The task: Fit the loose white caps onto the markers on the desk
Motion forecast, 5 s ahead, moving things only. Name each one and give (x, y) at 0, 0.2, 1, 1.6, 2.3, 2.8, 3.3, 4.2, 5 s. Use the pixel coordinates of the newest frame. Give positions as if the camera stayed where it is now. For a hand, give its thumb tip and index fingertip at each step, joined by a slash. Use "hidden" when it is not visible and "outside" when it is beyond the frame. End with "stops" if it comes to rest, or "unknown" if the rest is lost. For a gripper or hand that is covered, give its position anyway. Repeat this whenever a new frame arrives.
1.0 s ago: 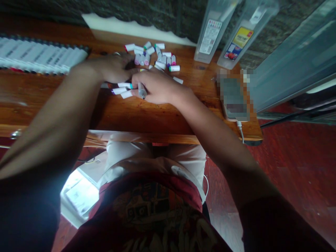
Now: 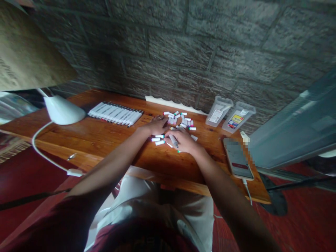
white marker with grey tip: (174, 141) (174, 139) (174, 140) (174, 138) (175, 139) (177, 135) (192, 126) (196, 121) (198, 121)
right hand: (165, 140)/(166, 139) (165, 140)/(166, 139) (165, 140)/(165, 139) (166, 139)/(166, 139) (165, 136)/(165, 138) (167, 131)/(167, 132) (183, 115)/(175, 118) (190, 112)/(187, 119) (195, 112)/(191, 117)

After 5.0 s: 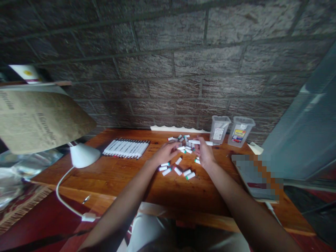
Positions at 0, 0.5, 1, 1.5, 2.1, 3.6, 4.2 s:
white marker with grey tip: (202, 143) (198, 147) (203, 145) (202, 146) (200, 147) (189, 157) (184, 162)
white cap with green end: (181, 148) (183, 154) (181, 154) (181, 153) (186, 156) hidden hidden
left hand: (180, 151)/(183, 145) (183, 154)/(185, 152) (184, 157)/(184, 156) (183, 156)/(184, 155) (182, 158)/(185, 154) (181, 157)/(181, 159) (179, 160)/(181, 160)
right hand: (197, 136)/(195, 141) (190, 140)/(187, 145) (195, 138)/(191, 142) (194, 138)/(191, 144) (192, 138)/(189, 144) (176, 154)/(177, 158) (173, 161)/(173, 161)

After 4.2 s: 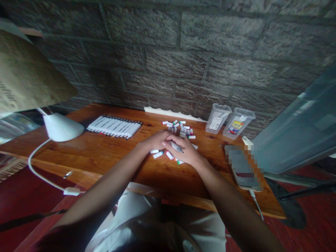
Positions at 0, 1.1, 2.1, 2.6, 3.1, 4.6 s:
white marker with grey tip: (176, 147) (174, 148) (174, 150) (173, 151) (173, 150) (183, 138)
left hand: (171, 145)/(173, 146) (171, 148)/(171, 147) (172, 145)/(174, 146) (172, 145)/(176, 143) (172, 144)/(175, 144) (175, 139)/(173, 139)
right hand: (165, 144)/(165, 145) (165, 148)/(166, 146) (166, 151)/(166, 144) (166, 153)/(166, 144) (166, 152)/(166, 144) (177, 131)/(175, 134)

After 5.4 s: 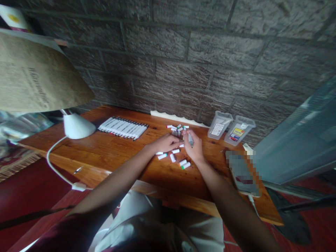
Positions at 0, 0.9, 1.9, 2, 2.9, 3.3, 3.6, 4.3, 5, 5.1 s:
white marker with grey tip: (190, 140) (183, 145) (180, 150) (180, 150) (185, 143) (184, 144) (184, 144) (182, 146) (179, 150) (178, 150)
left hand: (182, 145)/(174, 149) (177, 146)/(176, 147) (175, 148)/(175, 151) (175, 148)/(174, 151) (179, 145)/(175, 148) (179, 145)/(174, 148) (178, 146)/(174, 148) (176, 146)/(175, 148) (175, 149)/(174, 150) (175, 150)/(173, 151)
right hand: (184, 133)/(182, 136) (175, 141)/(174, 143) (172, 146)/(171, 146) (172, 146)/(171, 147) (178, 137)/(177, 137) (178, 138)/(177, 138) (177, 139)/(176, 139) (174, 142)/(173, 142) (171, 148)/(170, 147) (172, 147)/(170, 147)

